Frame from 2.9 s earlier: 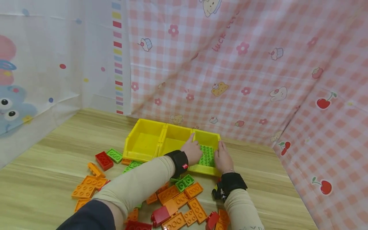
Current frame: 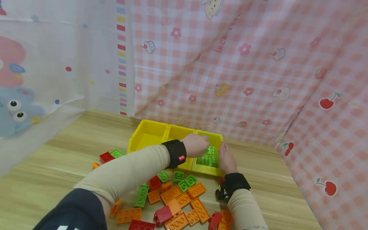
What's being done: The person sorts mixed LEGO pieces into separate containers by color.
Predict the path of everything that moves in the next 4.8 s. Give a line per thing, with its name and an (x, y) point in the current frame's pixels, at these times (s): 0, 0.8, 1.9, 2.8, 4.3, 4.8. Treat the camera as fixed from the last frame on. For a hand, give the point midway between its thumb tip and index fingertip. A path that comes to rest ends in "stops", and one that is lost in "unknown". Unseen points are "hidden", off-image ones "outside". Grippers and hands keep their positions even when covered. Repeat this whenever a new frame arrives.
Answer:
left hand: (202, 149) (203, 146) (203, 147) (147, 191) (145, 198) (166, 166)

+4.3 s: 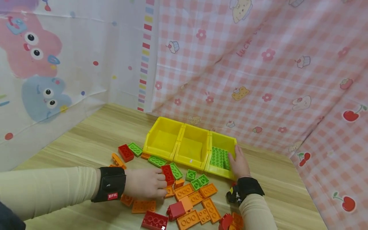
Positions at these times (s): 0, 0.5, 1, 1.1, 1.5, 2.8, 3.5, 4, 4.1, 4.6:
left hand: (160, 192) (183, 163) (218, 142) (219, 142) (217, 141) (215, 145) stops

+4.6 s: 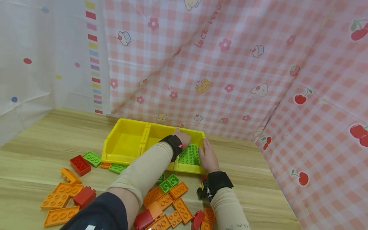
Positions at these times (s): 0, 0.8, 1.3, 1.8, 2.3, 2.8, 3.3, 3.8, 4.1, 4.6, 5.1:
flat green LEGO plate: (93, 158) (93, 158) (93, 158) (96, 161) (97, 158) (149, 149) (196, 155) (193, 156) (188, 160) stops
left hand: (186, 144) (177, 140) (97, 147) (97, 159) (96, 157) (151, 149) (191, 156) (185, 158) (184, 158) (130, 161) (116, 170)

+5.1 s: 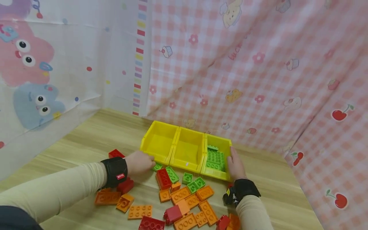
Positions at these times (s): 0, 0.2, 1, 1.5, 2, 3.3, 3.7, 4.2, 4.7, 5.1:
flat green LEGO plate: (156, 167) (155, 168) (148, 165) (197, 155) (219, 157) (214, 159) stops
flat green LEGO plate: (172, 174) (172, 174) (172, 174) (172, 174) (172, 174) (172, 174) (172, 174) (174, 179) (175, 179) (188, 168)
left hand: (150, 165) (149, 165) (146, 163) (191, 154) (215, 154) (204, 157) (178, 169) (172, 173) (173, 173) (185, 167)

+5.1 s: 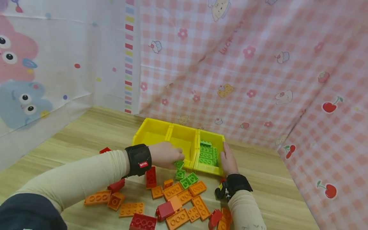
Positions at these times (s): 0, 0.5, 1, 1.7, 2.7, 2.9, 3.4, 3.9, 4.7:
flat green LEGO plate: (179, 164) (214, 148) (213, 148) (211, 150) (205, 150) stops
small square green LEGO brick: hidden hidden hidden hidden hidden hidden hidden (231, 194) (227, 165)
left hand: (177, 163) (211, 148) (209, 145) (207, 146) (145, 123) (144, 125) stops

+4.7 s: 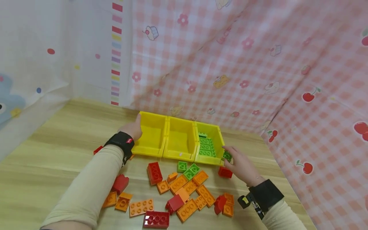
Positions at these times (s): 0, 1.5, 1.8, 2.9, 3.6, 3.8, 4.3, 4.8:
small square green LEGO brick: (227, 156) (217, 155) stops
small square green LEGO brick: (182, 167) (182, 167) (181, 167) (180, 161) (215, 149) stops
right hand: (219, 153) (188, 163) (181, 166) (181, 163) (214, 147) (213, 148) (213, 150) (194, 163)

